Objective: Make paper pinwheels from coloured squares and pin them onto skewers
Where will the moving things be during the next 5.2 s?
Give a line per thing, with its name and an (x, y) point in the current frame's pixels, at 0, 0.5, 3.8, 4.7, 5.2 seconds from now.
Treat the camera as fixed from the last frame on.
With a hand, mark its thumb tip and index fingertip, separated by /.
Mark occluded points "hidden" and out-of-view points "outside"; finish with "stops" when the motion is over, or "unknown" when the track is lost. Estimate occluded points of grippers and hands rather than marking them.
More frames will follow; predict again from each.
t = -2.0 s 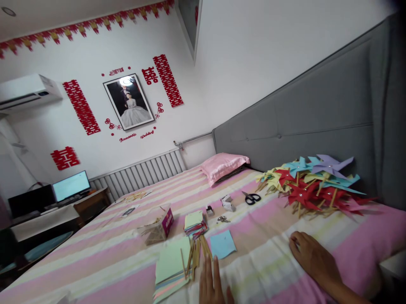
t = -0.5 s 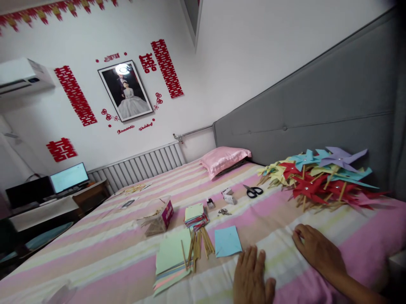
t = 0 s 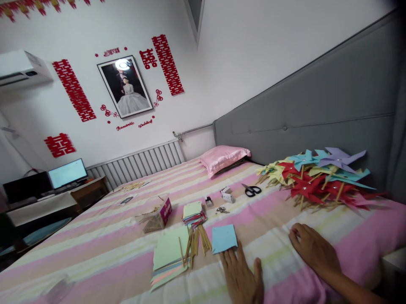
light blue paper square: (224, 238) (224, 238) (224, 238) (202, 198) (202, 203)
left hand: (257, 260)/(240, 241) (250, 257)/(233, 248) (180, 227)/(173, 224) (184, 198)/(195, 196) (198, 201)/(199, 204)
right hand: (293, 232)/(295, 236) (293, 232)/(295, 236) (256, 212)/(258, 217) (206, 190)/(205, 192) (207, 189)/(204, 192)

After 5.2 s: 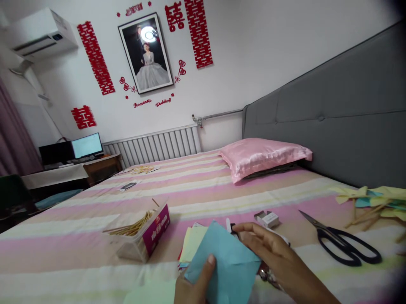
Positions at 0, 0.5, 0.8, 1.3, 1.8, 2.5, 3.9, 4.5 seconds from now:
light blue paper square: (223, 265) (230, 286) (232, 289) (236, 286) (239, 286) (238, 277) (209, 266) (216, 264)
left hand: (213, 253)/(213, 253) (228, 272)/(235, 269) (234, 275)/(241, 277) (232, 272)/(239, 276) (240, 276)/(246, 293) (237, 268)/(238, 262) (214, 252)/(211, 239) (217, 256)/(218, 258)
right hand: (242, 231)/(232, 230) outside outside (251, 288)/(261, 293) (253, 303)/(263, 297) (244, 269)/(238, 252) (242, 282)/(226, 270) (229, 272)/(234, 278)

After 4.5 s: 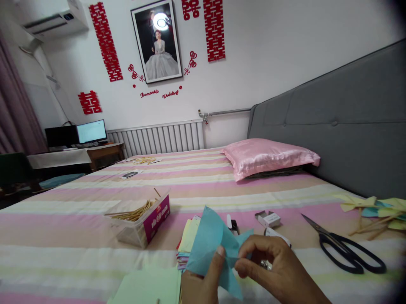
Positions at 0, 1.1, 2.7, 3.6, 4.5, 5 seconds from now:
light blue paper square: (222, 253) (225, 252) (241, 268) (222, 255) (227, 249) (228, 249)
left hand: (220, 247)/(220, 249) (233, 248)/(229, 257) (228, 255)/(223, 256) (221, 248)/(218, 248) unknown
right hand: (232, 264)/(237, 270) (233, 248)/(244, 256) (248, 244)/(240, 216) (231, 263)/(235, 270) (235, 247)/(244, 258) (234, 249)/(245, 260)

